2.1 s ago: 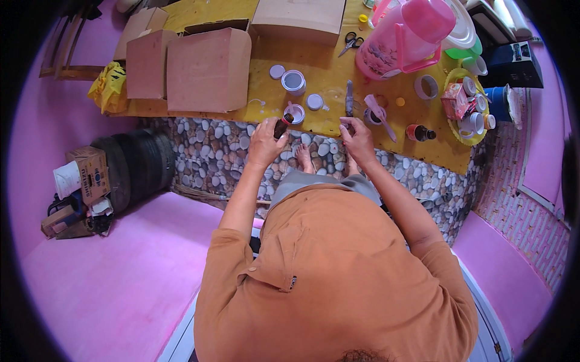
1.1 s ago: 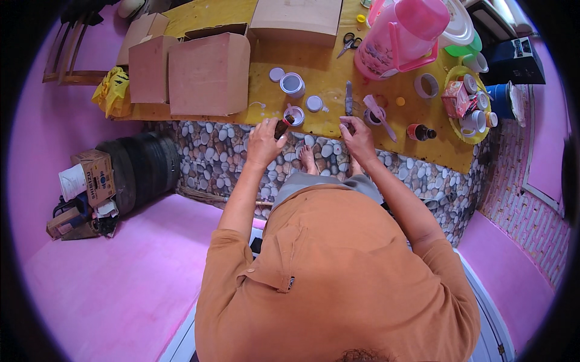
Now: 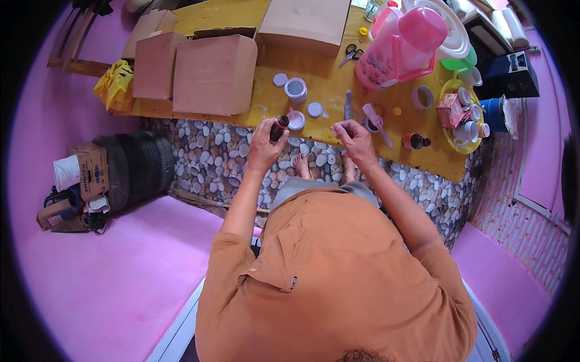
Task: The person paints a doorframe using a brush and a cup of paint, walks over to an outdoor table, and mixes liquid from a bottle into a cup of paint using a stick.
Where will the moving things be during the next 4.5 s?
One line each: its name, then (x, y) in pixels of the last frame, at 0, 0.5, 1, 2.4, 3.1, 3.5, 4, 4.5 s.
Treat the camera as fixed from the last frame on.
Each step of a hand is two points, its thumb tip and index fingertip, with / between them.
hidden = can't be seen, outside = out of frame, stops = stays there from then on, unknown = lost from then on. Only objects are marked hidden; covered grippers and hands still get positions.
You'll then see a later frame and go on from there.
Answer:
small brown glass bottle: (278, 129) (283, 139) (281, 161) (257, 113) stops
left hand: (288, 133)/(277, 120) (304, 134)/(290, 117) (300, 147)/(286, 131) (279, 113)/(266, 102) (282, 115)/(257, 101) (281, 138)/(266, 131) (312, 136)/(283, 121) (310, 130)/(289, 116)
right hand: (336, 128)/(337, 126) (297, 115)/(299, 113) (285, 136)/(289, 135) (300, 109)/(302, 110) (300, 116)/(303, 114) (300, 123)/(303, 120) stops

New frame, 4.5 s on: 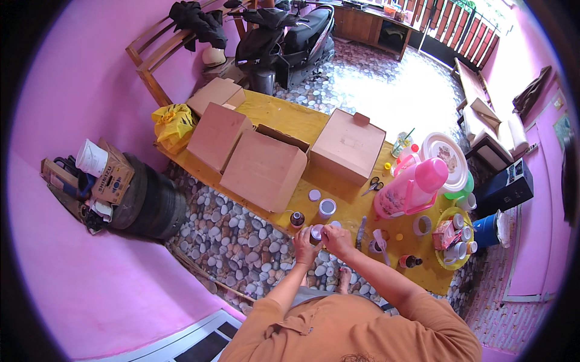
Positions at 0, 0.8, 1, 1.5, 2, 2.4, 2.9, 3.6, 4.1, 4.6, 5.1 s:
small cup of pale paint: (316, 234) (316, 241) (314, 243) (311, 250) (305, 249) (304, 254) (305, 256) (306, 258) (305, 256) (307, 253) (310, 252)
paint stirring stick: hidden (320, 237) (319, 240) (315, 246) (309, 238) (307, 242) (312, 248) (309, 250) (313, 248) (312, 242) hidden
left hand: (325, 241)/(312, 226) (324, 247)/(310, 232) (323, 248)/(307, 232) (322, 252)/(305, 235) (318, 249)/(297, 230) (319, 252)/(298, 233) (320, 253)/(298, 234) (320, 253)/(301, 235) (318, 253)/(299, 234) (321, 252)/(300, 232) (323, 253)/(303, 232)
right hand: (323, 233)/(325, 231) (325, 238)/(327, 236) (324, 243)/(325, 241) (320, 242)/(323, 240) (315, 238)/(318, 234) (316, 241)/(317, 235) (321, 247)/(321, 241) (320, 249)/(321, 243) (322, 244)/(322, 237) (319, 238)/(321, 233) (316, 246)/(319, 239)

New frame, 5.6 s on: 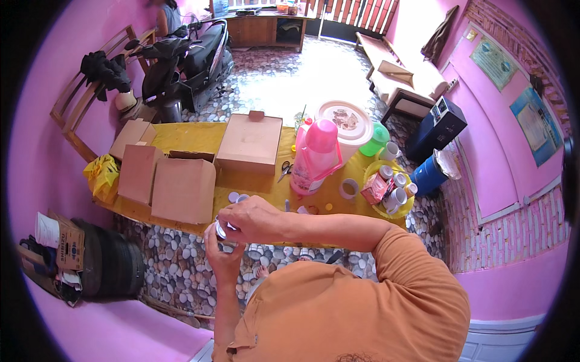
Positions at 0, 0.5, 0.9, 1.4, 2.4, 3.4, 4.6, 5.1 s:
right hand: (230, 230)/(232, 223) (233, 231)/(237, 222) (232, 235)/(234, 226) (239, 223)/(238, 216) (232, 220)/(230, 212) (232, 227)/(232, 219) (237, 227)/(236, 222) (237, 225)/(236, 218)

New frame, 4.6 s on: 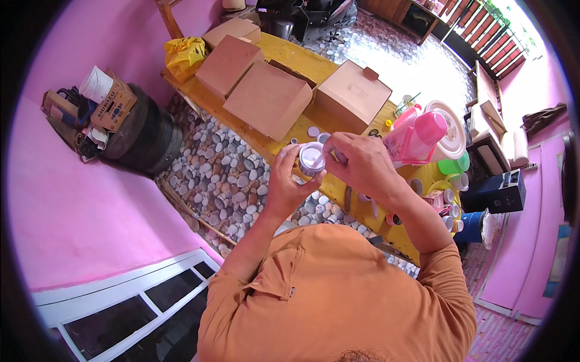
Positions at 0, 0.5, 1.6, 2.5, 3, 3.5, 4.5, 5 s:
small cup of pale paint: (312, 159) (313, 160) (318, 162) (319, 160) (319, 161) (313, 159) (265, 160) (259, 160)
paint stirring stick: (319, 157) (321, 155) (316, 145) (322, 144) (322, 143) (315, 144) (266, 148) (261, 148)
left hand: (321, 174)/(305, 147) (321, 174)/(305, 148) (325, 174)/(310, 146) (325, 174)/(311, 146) (326, 174)/(312, 147) (321, 173)/(307, 147) (275, 172)/(259, 148) (269, 172)/(257, 146)
right hand: (330, 158)/(333, 153) (332, 156)/(336, 149) (331, 146)/(328, 138) (330, 140)/(329, 134) (334, 139)/(331, 134) (347, 121)/(347, 120) (310, 186)/(315, 177) (375, 204)/(385, 196)

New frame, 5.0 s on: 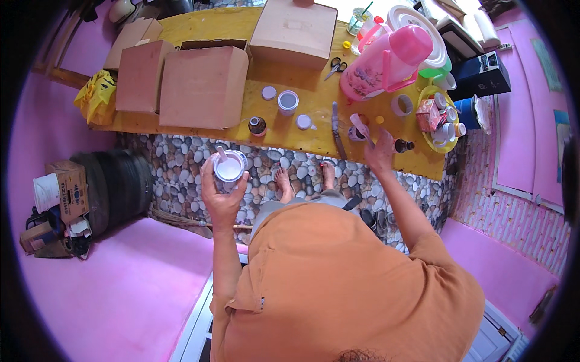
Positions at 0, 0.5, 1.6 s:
pink-stained paintbrush: (362, 129) (363, 128) (250, 113)
right hand: (369, 140)/(377, 128) (370, 145)/(378, 130) (251, 128)/(257, 116)

